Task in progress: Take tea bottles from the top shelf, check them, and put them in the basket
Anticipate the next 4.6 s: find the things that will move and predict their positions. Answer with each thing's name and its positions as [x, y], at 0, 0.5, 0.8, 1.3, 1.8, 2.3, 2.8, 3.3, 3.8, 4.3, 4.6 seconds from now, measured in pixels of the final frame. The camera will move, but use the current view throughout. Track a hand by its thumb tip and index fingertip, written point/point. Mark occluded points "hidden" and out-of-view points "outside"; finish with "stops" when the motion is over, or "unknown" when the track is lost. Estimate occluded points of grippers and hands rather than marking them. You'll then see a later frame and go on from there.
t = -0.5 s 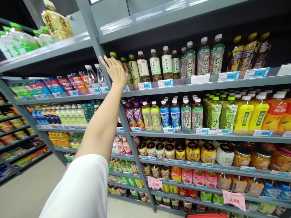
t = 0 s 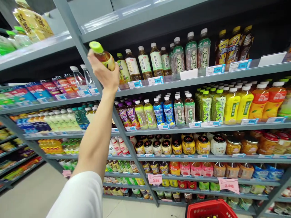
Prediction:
tea bottle with yellow-green label and lime cap: [106, 63] [221, 200] outside outside outside outside outside hidden hidden hidden hidden
left hand: [120, 69]/[94, 55] [225, 187]/[212, 172] outside outside unknown

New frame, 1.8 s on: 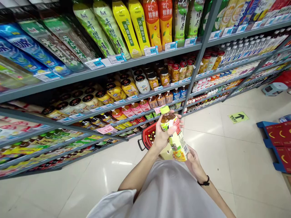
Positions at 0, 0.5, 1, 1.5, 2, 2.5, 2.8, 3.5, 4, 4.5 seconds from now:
tea bottle with yellow-green label and lime cap: [175, 135] [178, 132] [182, 130] [180, 138] [180, 138] [179, 141] [180, 142] [178, 135] [175, 145] [175, 138]
left hand: [178, 127]/[175, 112] [182, 122]/[177, 112] [183, 121]/[175, 113] [173, 126]/[173, 116] [174, 130]/[175, 120] [167, 126]/[172, 120] [166, 123]/[172, 121] [159, 121]/[168, 121] [158, 122]/[171, 121] [153, 122]/[165, 123]
right hand: [187, 154]/[178, 146] [182, 151]/[180, 143] [189, 146]/[199, 140] [199, 153]/[183, 152] [187, 155]/[197, 147] [184, 164]/[195, 144] [191, 160]/[190, 144] [189, 152]/[196, 136] [183, 166]/[199, 154] [193, 142]/[184, 148]

